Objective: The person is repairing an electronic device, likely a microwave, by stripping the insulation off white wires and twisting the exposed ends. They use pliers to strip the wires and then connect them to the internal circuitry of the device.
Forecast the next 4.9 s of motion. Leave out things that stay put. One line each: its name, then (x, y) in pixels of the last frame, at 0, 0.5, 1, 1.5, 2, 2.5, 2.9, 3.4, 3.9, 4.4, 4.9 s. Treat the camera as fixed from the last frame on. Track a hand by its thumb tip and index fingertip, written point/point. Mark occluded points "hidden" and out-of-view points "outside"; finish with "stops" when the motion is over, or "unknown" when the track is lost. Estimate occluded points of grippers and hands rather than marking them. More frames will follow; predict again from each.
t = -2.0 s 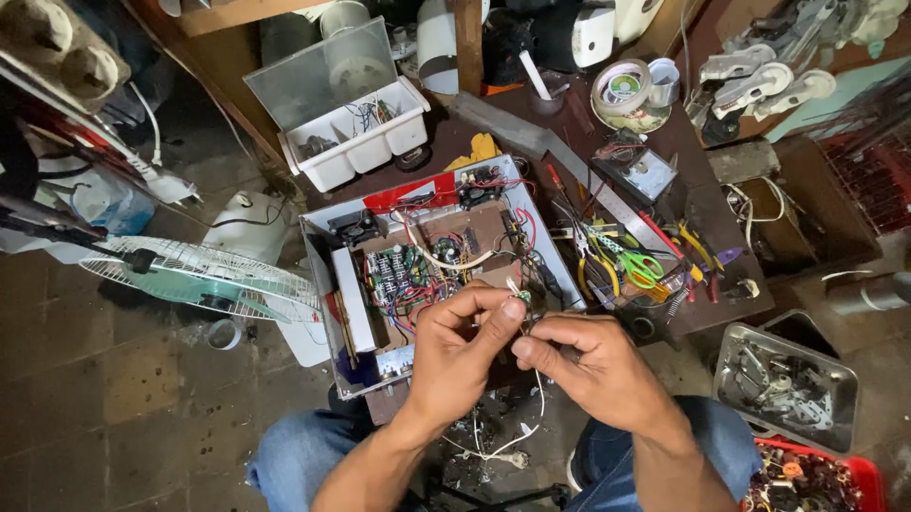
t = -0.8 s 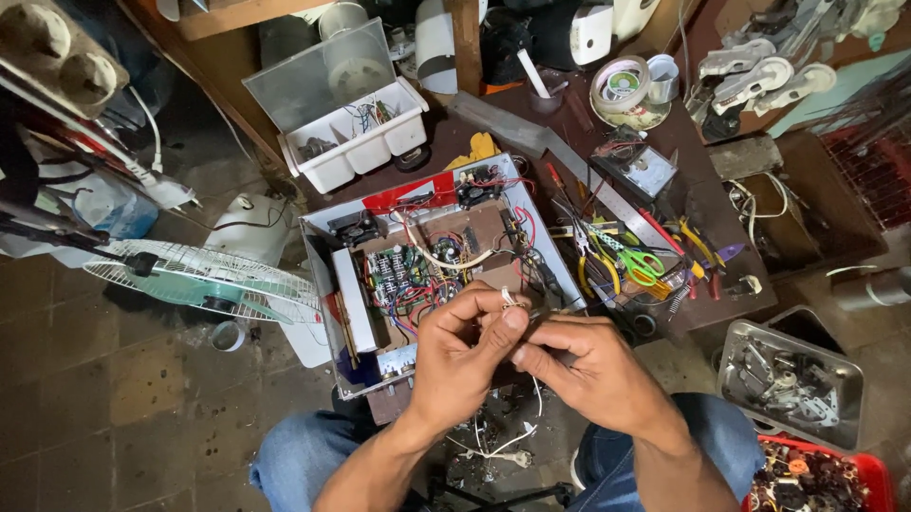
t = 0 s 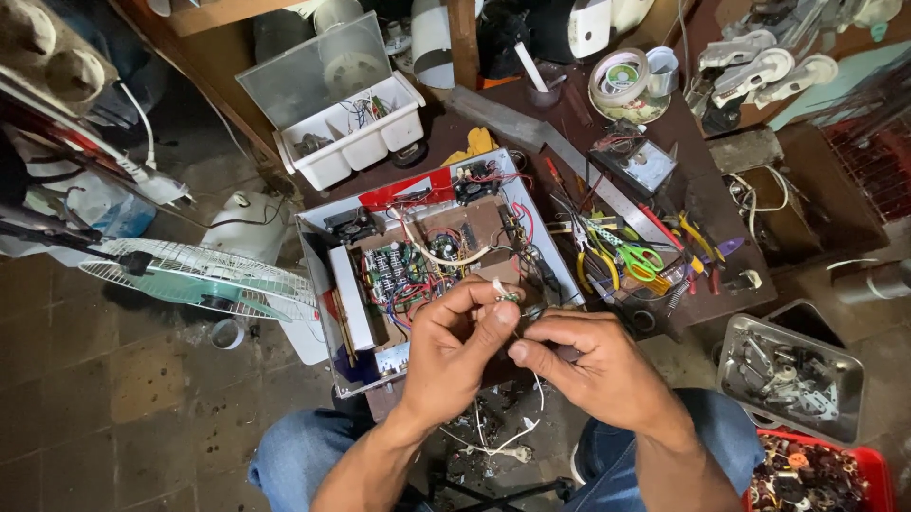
white wire with small green circuit board: (538, 381) (506, 354) (519, 367) (539, 384) (538, 384) (538, 388) (539, 387) (539, 390) (539, 389) (541, 387) (544, 382)
left hand: (510, 309)/(517, 303) (477, 301)/(486, 308) (509, 318)/(510, 325) (530, 323)/(535, 318) (538, 323)/(535, 319) (540, 331)/(537, 330) (540, 331)/(535, 330) (541, 332)/(537, 334) (541, 333)/(536, 341) (543, 332)/(531, 344) (544, 334)/(542, 310)
right hand: (514, 352)/(516, 358) (543, 362)/(526, 312) (546, 365)/(533, 326) (518, 351)/(520, 360) (521, 357)/(510, 346) (522, 359)/(507, 344) (524, 360)/(509, 348) (523, 363)/(507, 343) (524, 360)/(511, 353) (525, 361)/(514, 351) (531, 351)/(537, 360)

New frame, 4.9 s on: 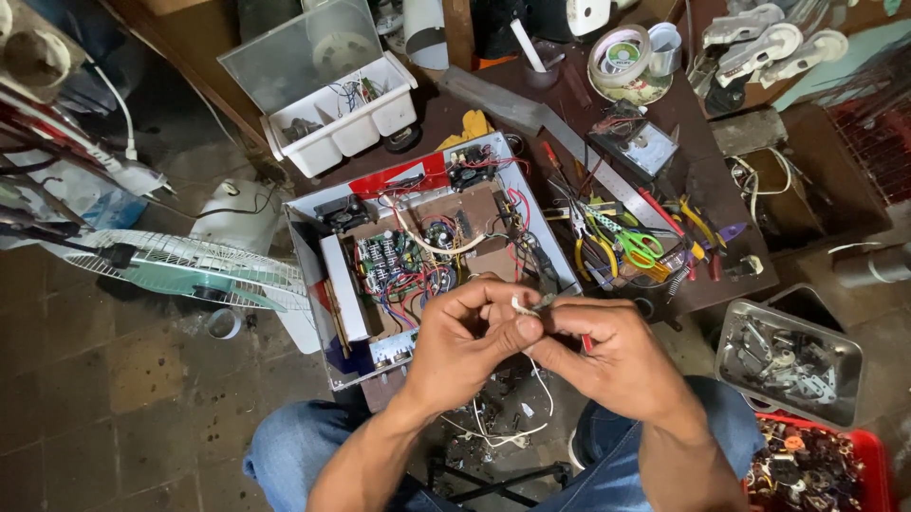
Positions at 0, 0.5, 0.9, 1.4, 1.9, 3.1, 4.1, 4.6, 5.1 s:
white wire with small green circuit board: (538, 374) (542, 370) (542, 371) (538, 376) (603, 300) (548, 231) (542, 246) (571, 271) (594, 244)
left hand: (538, 324)/(536, 300) (531, 314)/(504, 284) (527, 307)/(507, 299) (519, 310)/(497, 297) (507, 397)/(525, 331) (512, 264)/(507, 227) (498, 266)/(502, 259) (511, 289)/(512, 289) (553, 290)/(522, 297)
right hand: (524, 342)/(531, 351) (525, 336)/(512, 329) (523, 333)/(520, 337) (556, 339)/(531, 336) (685, 253)/(700, 239) (625, 279)/(645, 233) (592, 291)/(601, 248) (617, 285)/(609, 277) (625, 276)/(614, 264)

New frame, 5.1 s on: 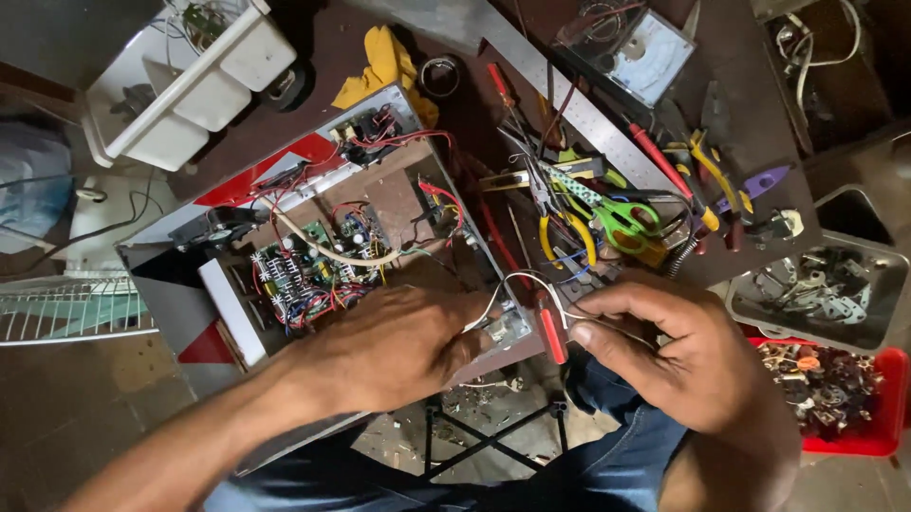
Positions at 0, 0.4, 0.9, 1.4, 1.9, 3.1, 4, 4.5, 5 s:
white wire with small green circuit board: (541, 282) (542, 290) (542, 312) (538, 293) (535, 294) (480, 318) (421, 379) (461, 329) (444, 340)
left hand: (486, 351)/(439, 374) (439, 334)/(481, 350) (426, 332)/(423, 361) (476, 339)/(486, 329) (461, 342)/(446, 351) (432, 359)/(442, 351) (398, 345)/(430, 346) (416, 340)/(425, 325) (437, 358)/(447, 348)
right hand: (583, 344)/(568, 317) (583, 343)/(569, 319) (589, 347)/(574, 328) (598, 352)/(583, 324) (599, 353)/(582, 320) (565, 397)/(560, 355) (452, 387)/(413, 372) (532, 365)/(513, 336) (464, 404)/(434, 388)

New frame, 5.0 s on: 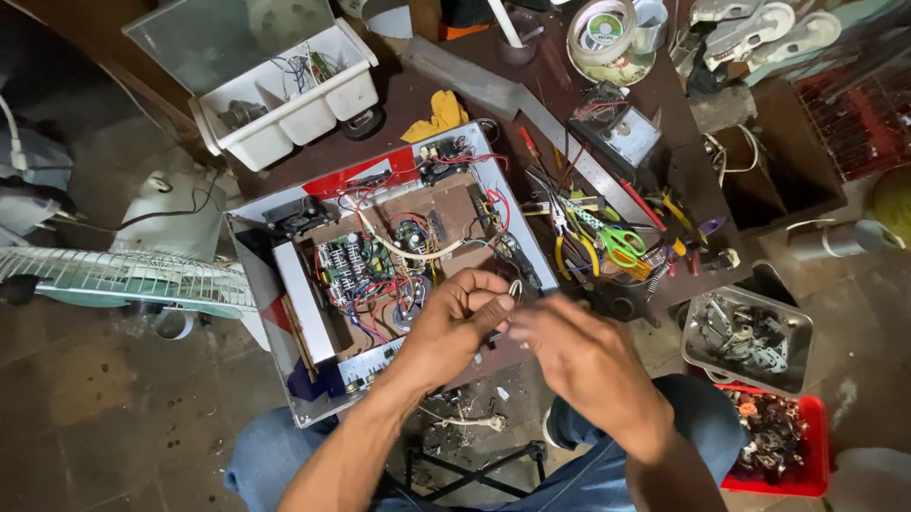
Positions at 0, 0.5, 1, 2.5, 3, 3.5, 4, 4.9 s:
white wire with small green circuit board: (514, 290) (522, 311) (526, 294) (528, 276) (527, 281) (513, 293) (522, 303) (506, 291)
left hand: (506, 307)/(511, 301) (520, 323)/(505, 262) (498, 302)/(506, 297) (506, 303)/(508, 294) (503, 303)/(504, 293) (494, 297)/(500, 292) stops
right hand: (528, 339)/(509, 322) (529, 296)/(517, 298) (612, 331)/(589, 308) (524, 300)/(514, 262) (510, 315)/(520, 265) (543, 322)/(552, 266) (619, 374)/(597, 350) (521, 336)/(520, 310)

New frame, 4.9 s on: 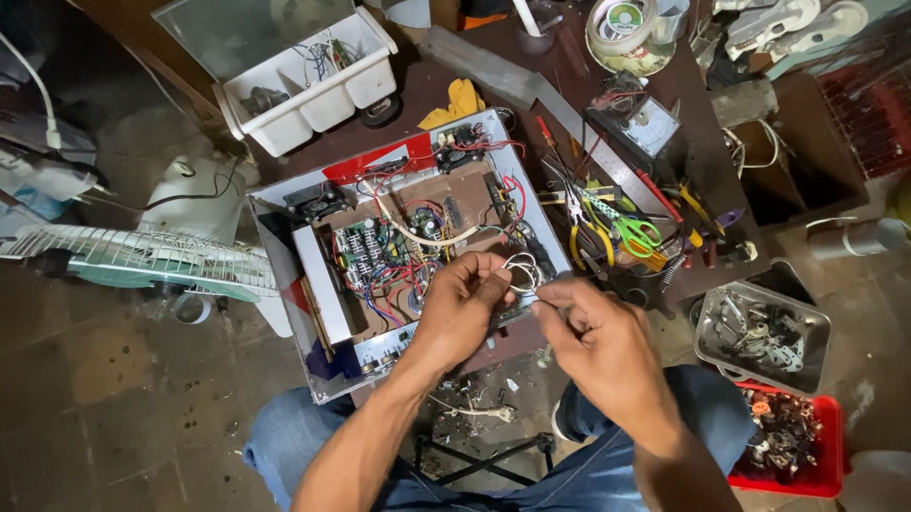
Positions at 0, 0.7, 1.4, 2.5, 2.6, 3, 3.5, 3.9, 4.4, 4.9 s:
white wire with small green circuit board: (524, 273) (537, 277) (536, 282) (542, 279) (543, 278) (524, 276) (524, 273) (521, 274) (512, 283) (521, 270)
left hand: (507, 275)/(513, 275) (502, 279)/(509, 277) (504, 278)/(509, 274) (512, 281)/(517, 278) (514, 281)/(519, 279) (498, 271)/(506, 272) (503, 275)/(507, 273) (512, 283)/(512, 262) (496, 269)/(505, 268) (499, 269)/(502, 258)
right hand: (538, 317)/(537, 292) (650, 296)/(648, 289) (548, 254)/(551, 235) (529, 304)/(538, 252) (540, 301)/(544, 247) (577, 330)/(562, 295) (528, 339)/(531, 297) (531, 306)/(533, 301) (581, 335)/(586, 343) (589, 329)/(582, 329)

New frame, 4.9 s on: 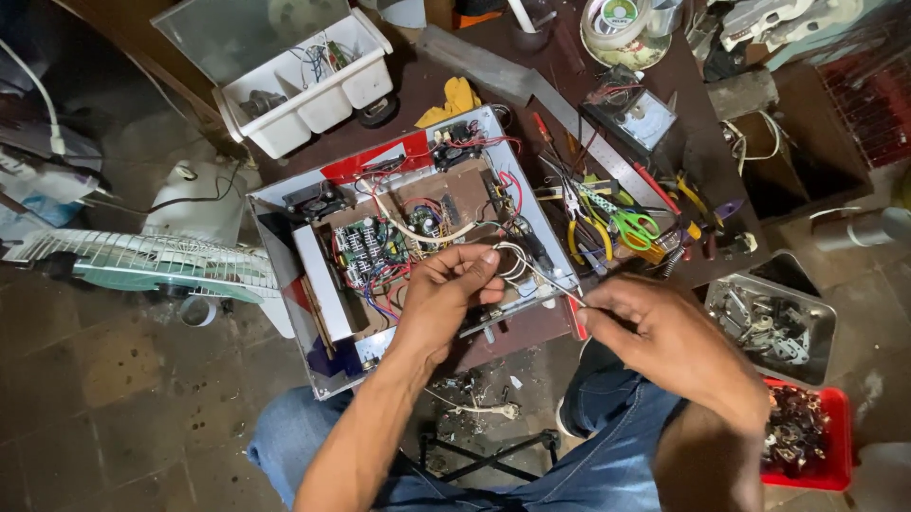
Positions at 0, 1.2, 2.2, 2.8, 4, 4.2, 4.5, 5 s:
right hand: (585, 320)/(578, 320) (503, 319)/(508, 313) (523, 283)/(528, 282) (517, 278)/(516, 262) (510, 286)/(516, 275) (508, 285)/(514, 274) (504, 289)/(513, 282) (507, 285)/(515, 283)

